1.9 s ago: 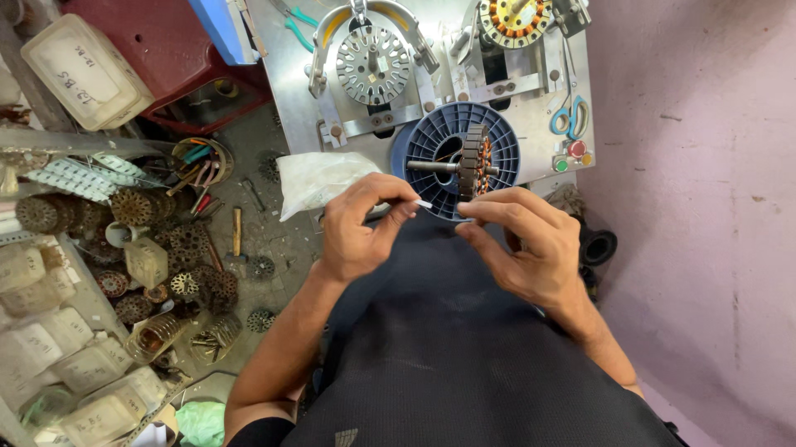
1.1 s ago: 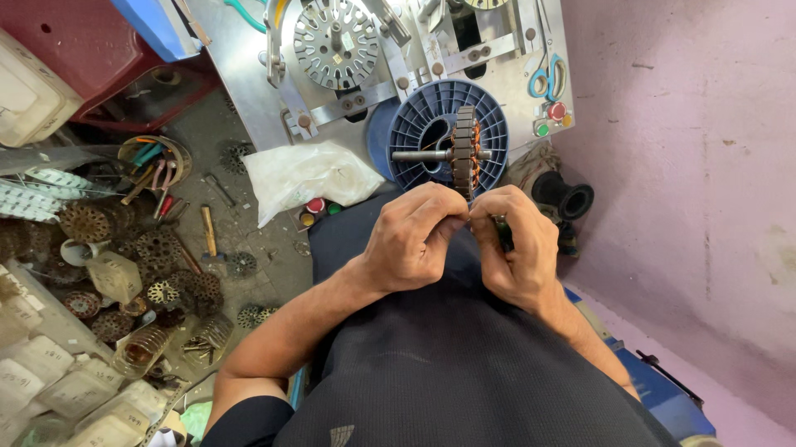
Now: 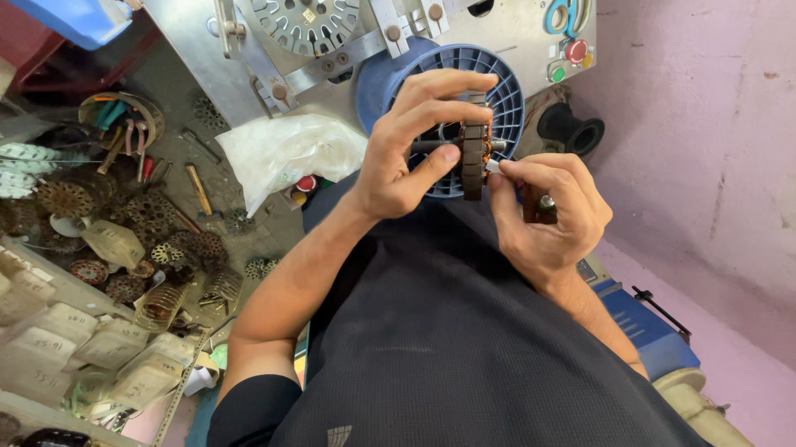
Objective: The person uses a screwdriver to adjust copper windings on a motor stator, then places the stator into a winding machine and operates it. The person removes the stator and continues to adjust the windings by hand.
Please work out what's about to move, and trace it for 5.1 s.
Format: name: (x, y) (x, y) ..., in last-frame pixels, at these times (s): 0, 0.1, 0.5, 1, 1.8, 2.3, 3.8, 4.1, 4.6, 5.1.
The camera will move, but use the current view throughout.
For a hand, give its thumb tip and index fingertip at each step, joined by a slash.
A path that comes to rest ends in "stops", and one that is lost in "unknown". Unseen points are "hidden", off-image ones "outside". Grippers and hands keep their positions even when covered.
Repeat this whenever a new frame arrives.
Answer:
copper-wound stator with shaft: (474, 147) (476, 147) (485, 151) (495, 153) (520, 142) (515, 142) (486, 135) (478, 145) (477, 155) (477, 154)
green-handled screwdriver: (546, 206) (547, 204) (540, 205) (549, 174) (574, 118) (590, 118) (553, 198) (558, 166) (546, 148) (544, 193)
small white insulation strip: (493, 165) (495, 162) (499, 155) (499, 148) hidden hidden hidden hidden hidden hidden
left hand: (456, 155)/(482, 115) (455, 159)/(489, 125) (469, 150)/(503, 116) (475, 148)/(499, 119) (468, 166)/(503, 118) (474, 160)/(496, 117) (482, 162)/(510, 123) (475, 167)/(506, 124) (470, 173)/(483, 115) (456, 164)/(455, 113)
right hand: (495, 165)/(509, 164) (494, 165)/(510, 163) (500, 157)/(508, 157) (506, 157)/(509, 151) (509, 148)/(518, 125) (573, 129)/(603, 67) (525, 178)/(581, 207) (532, 163)/(582, 153) (516, 153)/(563, 123) (521, 183)/(552, 177)

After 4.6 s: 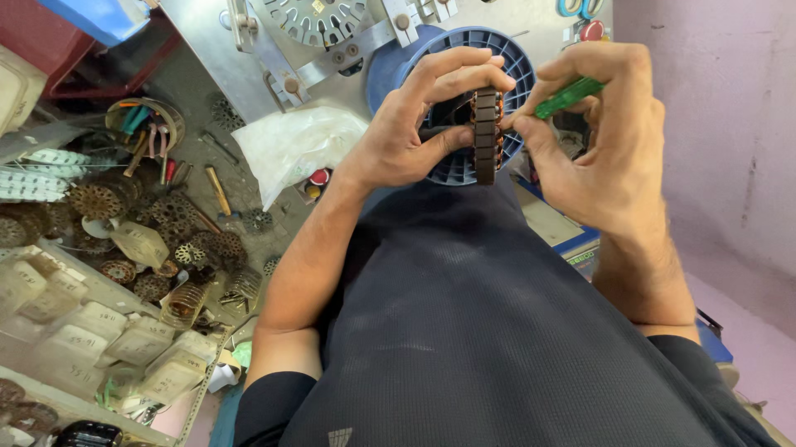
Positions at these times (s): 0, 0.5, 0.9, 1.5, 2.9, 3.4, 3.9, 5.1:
copper-wound stator with shaft: (486, 128) (485, 124) (544, 95) stops
green-handled screwdriver: (553, 106) (551, 152) (698, 29) outside hidden hidden hidden (538, 212)
left hand: (477, 143)/(487, 76) (461, 131)/(455, 73) (372, 136)/(368, 134) (391, 138)/(388, 133) (383, 186)/(375, 184) (382, 187)/(373, 186) (411, 179)/(397, 177) (482, 189)/(485, 188)
right hand: (523, 115)/(569, 75) (527, 144)/(557, 131) (678, 27)/outside outside unknown

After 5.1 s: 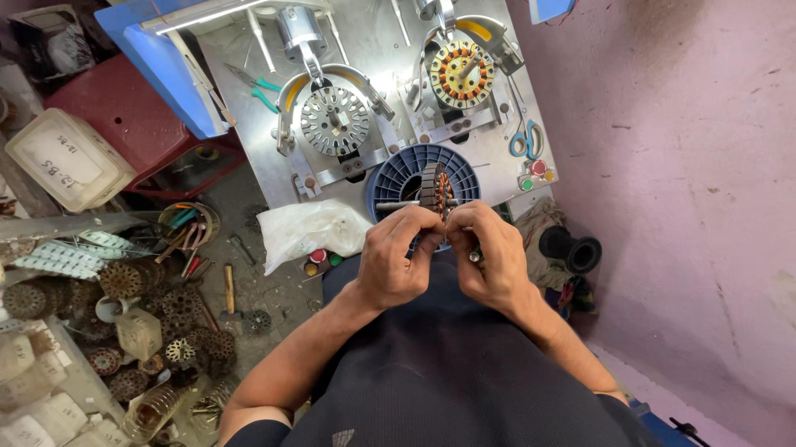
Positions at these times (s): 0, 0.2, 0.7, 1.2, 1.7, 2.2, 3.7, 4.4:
green-handled screwdriver: (475, 255) (469, 253) (480, 253) (461, 245) (453, 238) (479, 205) (488, 209) (492, 210)
small white insulation strip: (444, 228) (435, 232) (447, 218) (437, 208) (435, 204) (436, 204) hidden hidden
left hand: (437, 232)/(438, 226) (430, 233)/(425, 225) (413, 216)/(432, 176) (420, 216)/(434, 184) (421, 205)/(433, 183) (417, 204)/(430, 179) (414, 203)/(429, 182) (433, 240)/(436, 166)
right hand: (454, 228)/(452, 221) (444, 231)/(445, 221) (451, 222)/(458, 214) (444, 212)/(444, 205) (447, 210)/(438, 200) (443, 212)/(444, 200) (483, 199)/(515, 198) (475, 203)/(516, 198)

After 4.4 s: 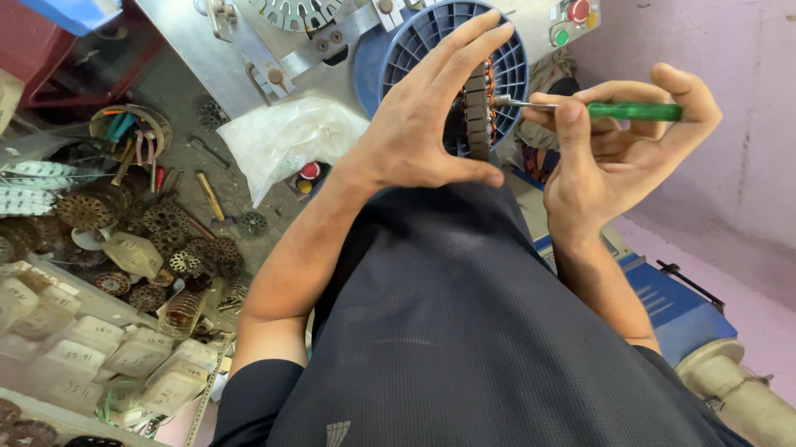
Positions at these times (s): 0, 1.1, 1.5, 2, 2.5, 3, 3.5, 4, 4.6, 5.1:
copper-wound stator with shaft: (479, 106) (481, 117) (487, 120) (493, 125) (513, 106) stops
green-handled screwdriver: (597, 109) (546, 136) (581, 126) (551, 137) (637, 109) (628, 82) (627, 87) (604, 132) (573, 193) (587, 172)
small white insulation strip: hidden hidden hidden hidden hidden hidden hidden (469, 187) (512, 175) (520, 170)
left hand: (492, 166)/(490, 44) (468, 136)/(490, 87) (475, 131)/(498, 90) (476, 130)/(501, 85) (366, 144)/(366, 141) (336, 139)/(335, 140) (335, 142)/(333, 142) (461, 188)/(456, 183) (486, 182)/(514, 176) (509, 181)/(509, 170)
right hand: (564, 100)/(647, 83) (517, 139)/(575, 143) (547, 114)/(622, 122) (520, 128)/(568, 134) (628, 90)/(668, 75) (611, 69)/(639, 41) (618, 64)/(613, 43) (490, 189)/(487, 170) (518, 169)/(527, 169) (531, 161)/(535, 149)

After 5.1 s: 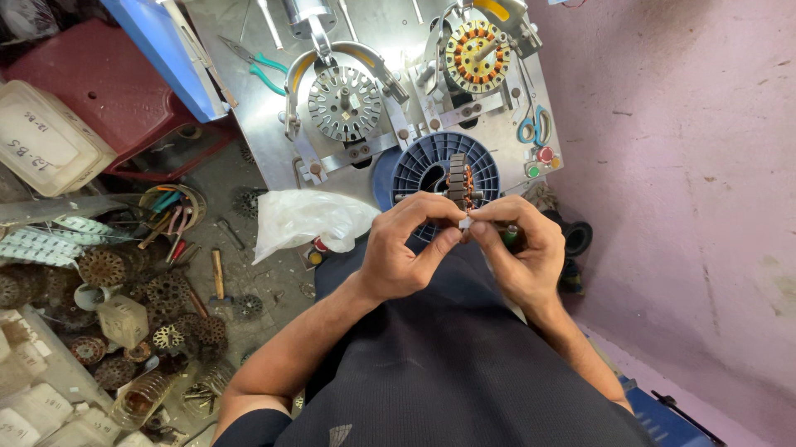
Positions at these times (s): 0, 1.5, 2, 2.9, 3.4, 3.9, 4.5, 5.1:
copper-wound stator with shaft: (460, 185) (458, 187) (458, 190) (460, 192) (461, 194) (449, 200) (449, 195) (451, 191)
green-handled screwdriver: (511, 233) (511, 231) (498, 227) (507, 222) (493, 227) (492, 209) (486, 201) (491, 190)
small white insulation strip: (465, 223) (475, 198) (470, 198) (474, 198) (473, 199) hidden hidden hidden
left hand: (457, 229)/(456, 217) (451, 202)/(469, 171) (453, 198)/(470, 174) (457, 198)/(472, 173) (458, 200)/(473, 175) (439, 199)/(459, 175) (438, 194)/(458, 169) (443, 190)/(462, 166)
right hand: (475, 222)/(477, 213) (478, 202)/(486, 196) (478, 202)/(477, 196) (482, 202)/(482, 195) (479, 207)/(474, 198) (464, 204)/(465, 194) (463, 199)/(463, 189) (469, 195)/(466, 182)

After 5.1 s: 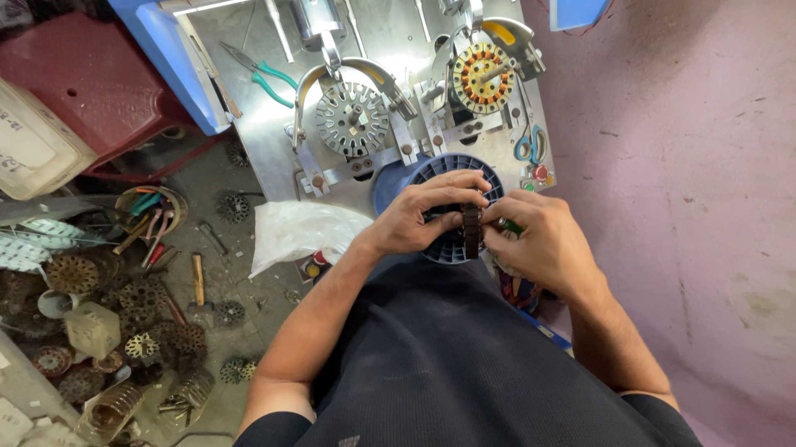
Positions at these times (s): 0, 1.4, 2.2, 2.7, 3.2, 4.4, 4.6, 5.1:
copper-wound stator with shaft: (471, 226) (473, 208) (480, 215) (488, 218) (488, 222) (463, 231) stops
green-handled screwdriver: (511, 226) (533, 208) (528, 218) (536, 226) (539, 231) (510, 267) (500, 264) (502, 258)
small white insulation strip: hidden (495, 215) (493, 219) (496, 222) (498, 225) (474, 238) (472, 233) (472, 230)
left hand: (462, 224)/(484, 202) (463, 224)/(488, 184) (471, 229)/(493, 192) (479, 229)/(501, 194) (479, 236)/(502, 200) (455, 241)/(480, 207) (454, 232)/(478, 204) (451, 229)/(474, 205)
right hand: (489, 230)/(486, 217) (496, 219)/(502, 206) (501, 224)/(506, 209) (505, 223)/(508, 221) (502, 233)/(505, 220) (478, 241)/(485, 236) (475, 235)/(479, 232) (475, 234)/(479, 230)

